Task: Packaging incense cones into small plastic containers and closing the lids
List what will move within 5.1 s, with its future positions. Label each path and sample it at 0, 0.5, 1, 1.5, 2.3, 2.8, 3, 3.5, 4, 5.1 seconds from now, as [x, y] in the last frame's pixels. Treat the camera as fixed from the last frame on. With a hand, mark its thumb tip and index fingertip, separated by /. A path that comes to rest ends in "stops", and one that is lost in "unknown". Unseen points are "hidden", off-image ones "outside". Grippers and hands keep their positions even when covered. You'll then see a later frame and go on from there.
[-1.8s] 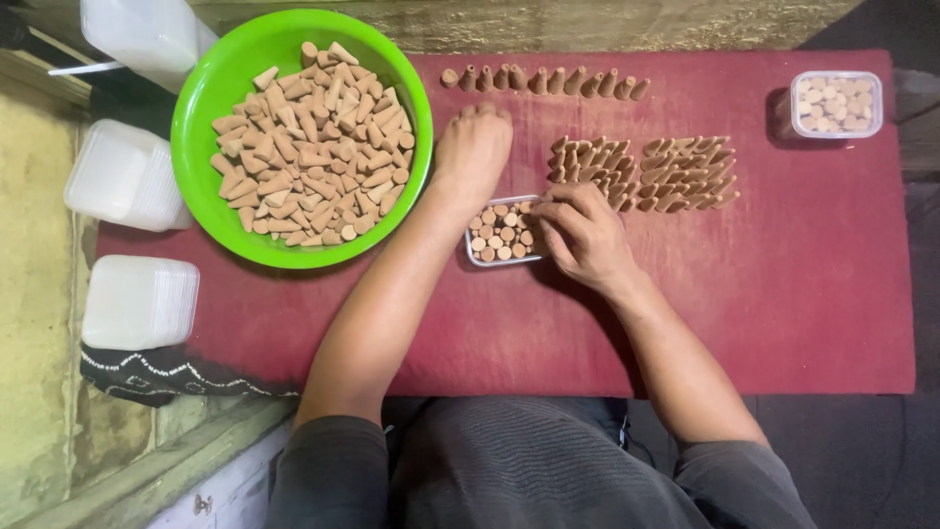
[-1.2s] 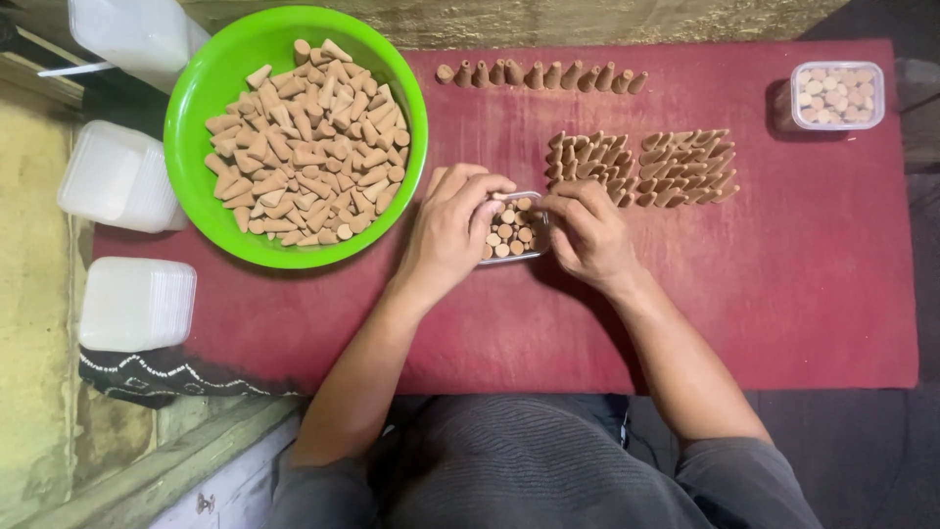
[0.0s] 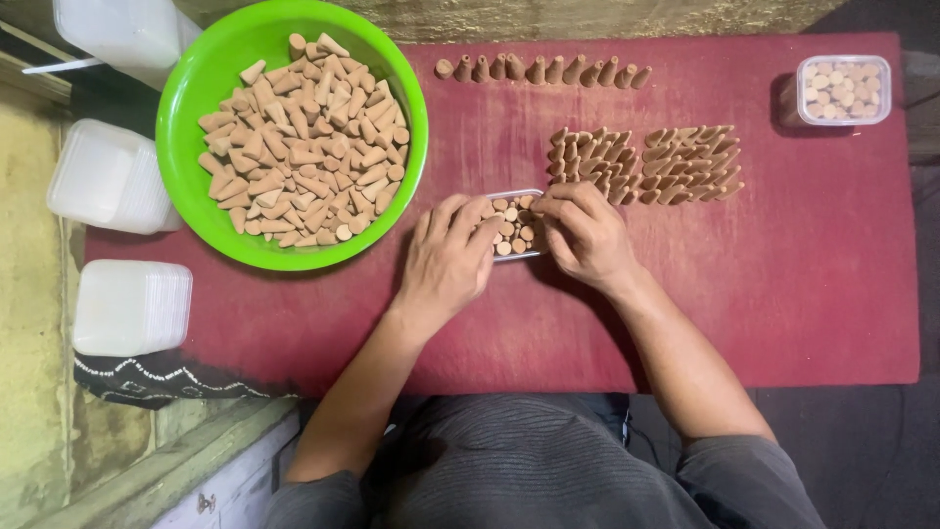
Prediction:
small clear plastic container of incense cones: [510, 226] [502, 226] [502, 240] [506, 248] [483, 220] [490, 238] [496, 246] [501, 249] [493, 245] [484, 245]
left hand: [488, 237]/[496, 223] [480, 250]/[496, 226] [498, 261]/[494, 239] [499, 279]/[482, 212] [479, 229]/[461, 176] [491, 239]/[470, 196] [497, 247]/[477, 205] [492, 248]/[482, 210] [500, 247]/[472, 216] [487, 266]/[477, 210]
right hand: [547, 215]/[538, 208] [522, 238]/[514, 211] [510, 249]/[521, 212] [519, 252]/[506, 248] [504, 254]/[521, 182] [502, 245]/[502, 191] [501, 249]/[503, 203] [503, 241]/[506, 206] [507, 241]/[508, 206] [512, 242]/[498, 226]

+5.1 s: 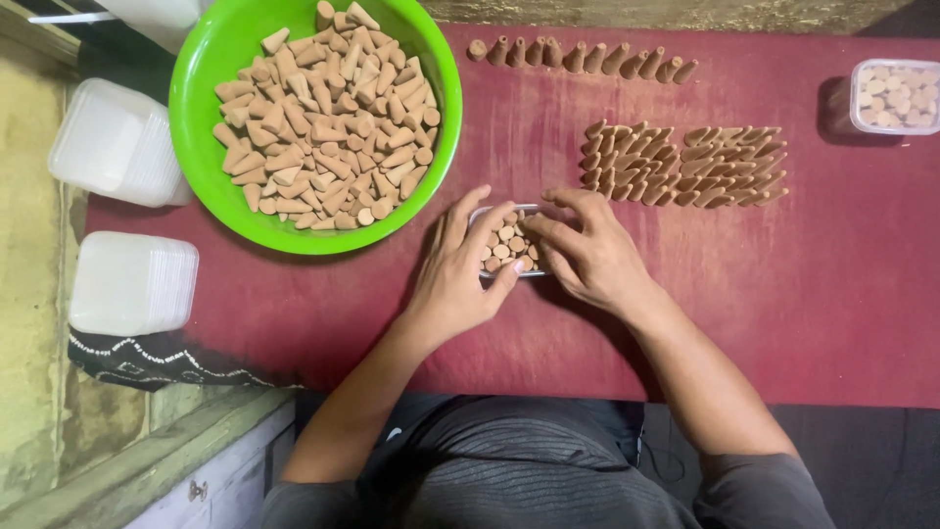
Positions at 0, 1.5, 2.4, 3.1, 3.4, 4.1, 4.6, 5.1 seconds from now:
small clear plastic container of incense cones: [514, 241] [513, 242] [518, 244] [522, 241] [522, 240] [524, 232] [537, 244] [539, 247]
left hand: [516, 263]/[511, 204] [391, 187]/[382, 179] [521, 216]/[528, 208] [522, 225]/[528, 225] [506, 231]/[523, 228] [513, 279]/[536, 185] [528, 267]/[555, 224] [525, 270]/[552, 212]
right hand: [543, 240]/[530, 222] [548, 244]/[532, 221] [548, 241]/[534, 222] [542, 238]/[543, 221] [544, 237]/[545, 210] [536, 269]/[552, 198] [539, 274]/[558, 203] [537, 272]/[553, 212]

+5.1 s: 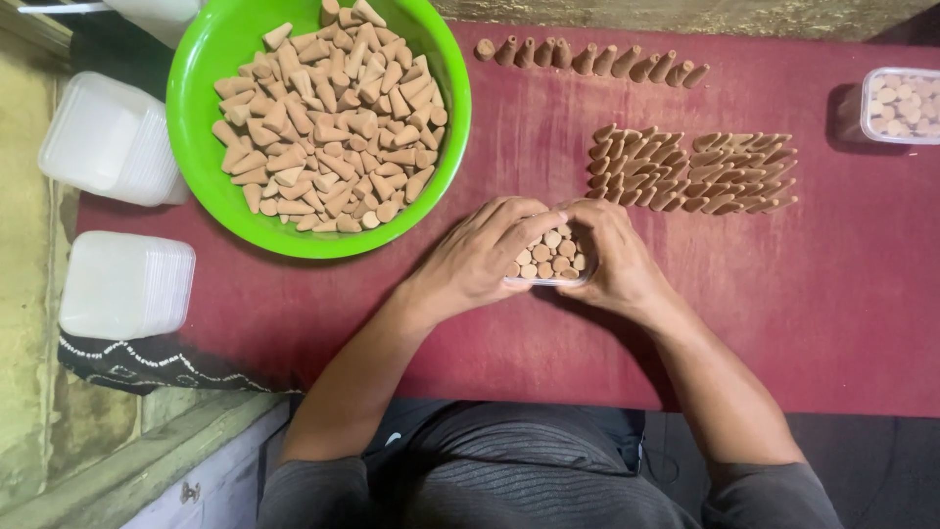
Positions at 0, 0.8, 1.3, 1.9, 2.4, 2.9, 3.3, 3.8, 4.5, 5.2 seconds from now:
small clear plastic container of incense cones: [548, 251] [557, 251] [560, 239] [547, 234] [554, 227] [544, 237] [560, 227] [547, 218] [556, 232] [563, 214]
left hand: [532, 275]/[563, 218] [556, 298]/[570, 204] [542, 241]/[548, 190] [534, 220]/[537, 188] [522, 220]/[532, 183] [503, 205]/[537, 194] [551, 265]/[543, 164] [522, 223]/[521, 168] [537, 252]/[534, 201] [518, 240]/[548, 201]
right hand: [544, 277]/[563, 216] [577, 221]/[551, 199] [572, 230]/[566, 191] [580, 244]/[574, 177] [592, 228]/[587, 173] [553, 288]/[566, 216] [575, 248]/[582, 187] [594, 227]/[567, 179] [567, 257]/[576, 205] [570, 237]/[591, 204]

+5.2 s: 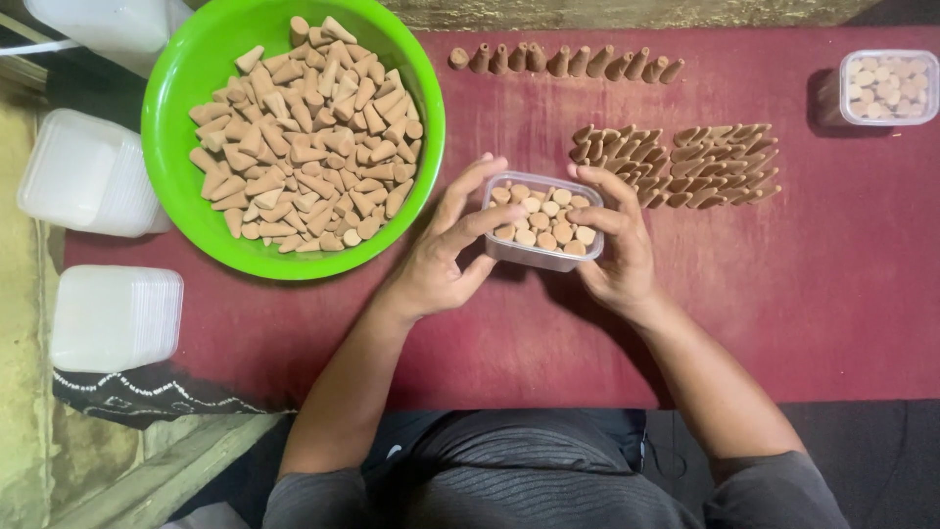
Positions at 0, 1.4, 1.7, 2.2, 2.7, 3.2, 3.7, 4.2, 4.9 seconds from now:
small clear plastic container of incense cones: [543, 220] [521, 241] [521, 243] [524, 242] [527, 241] [526, 254] [527, 252] [526, 244] [521, 237]
left hand: [501, 248]/[526, 210] [516, 264]/[512, 188] [516, 269]/[511, 193] [519, 270]/[511, 193] [515, 257]/[514, 188] [491, 235]/[517, 207] [507, 231]/[520, 211] [516, 244]/[512, 195] [518, 256]/[504, 185]
right hand: [553, 242]/[571, 209] [526, 267]/[532, 191] [527, 268]/[530, 194] [529, 268]/[534, 193] [524, 256]/[534, 187] [544, 227]/[523, 203] [545, 225]/[524, 210] [551, 230]/[527, 190] [526, 258]/[531, 191]

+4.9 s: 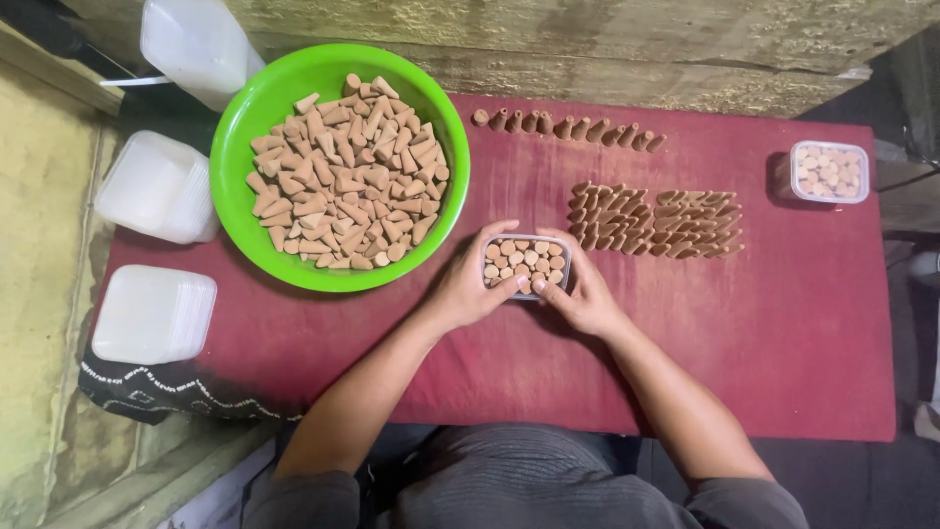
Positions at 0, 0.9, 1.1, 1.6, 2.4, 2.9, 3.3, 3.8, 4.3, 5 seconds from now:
small clear plastic container of incense cones: [526, 266] [532, 256] [533, 255] [532, 265] [529, 283] [517, 292] [520, 294] [519, 294] [508, 300] [508, 300]
left hand: [523, 282]/[514, 221] [508, 272]/[509, 209] [508, 276]/[509, 216] [501, 261]/[515, 232] [512, 262]/[504, 235] [509, 321]/[503, 244] [511, 324]/[503, 268] [450, 319]/[450, 319] [260, 251]/[267, 235] [271, 253]/[289, 244]
right hand: [529, 284]/[536, 228] [558, 272]/[556, 211] [563, 262]/[553, 210] [560, 258]/[544, 226] [547, 269]/[541, 253] [538, 278]/[510, 256] [536, 284]/[513, 262] [537, 281]/[522, 260] [372, 233]/[364, 230] [382, 188]/[371, 155]

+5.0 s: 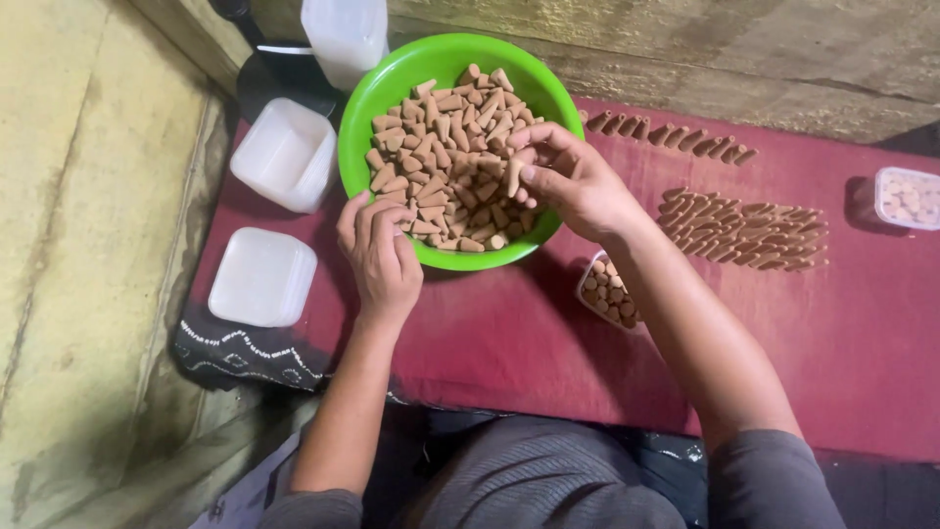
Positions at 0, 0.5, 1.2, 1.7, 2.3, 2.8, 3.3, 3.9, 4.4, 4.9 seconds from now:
tan incense cone: [513, 178] [630, 248] [612, 257] hidden hidden hidden hidden hidden hidden hidden
left hand: [395, 229]/[413, 223] [407, 233]/[420, 221] [589, 314]/[618, 234] [588, 314]/[612, 241] [591, 311]/[610, 241] [586, 315]/[601, 249] stops
right hand: [521, 173]/[512, 142] [640, 244]/[648, 224] [615, 260]/[620, 253] [612, 262]/[621, 258] [619, 264]/[624, 262] [615, 263]/[619, 270] [613, 272]/[611, 261] [619, 269]/[623, 266] [610, 270]/[616, 255] [632, 251]/[630, 248]

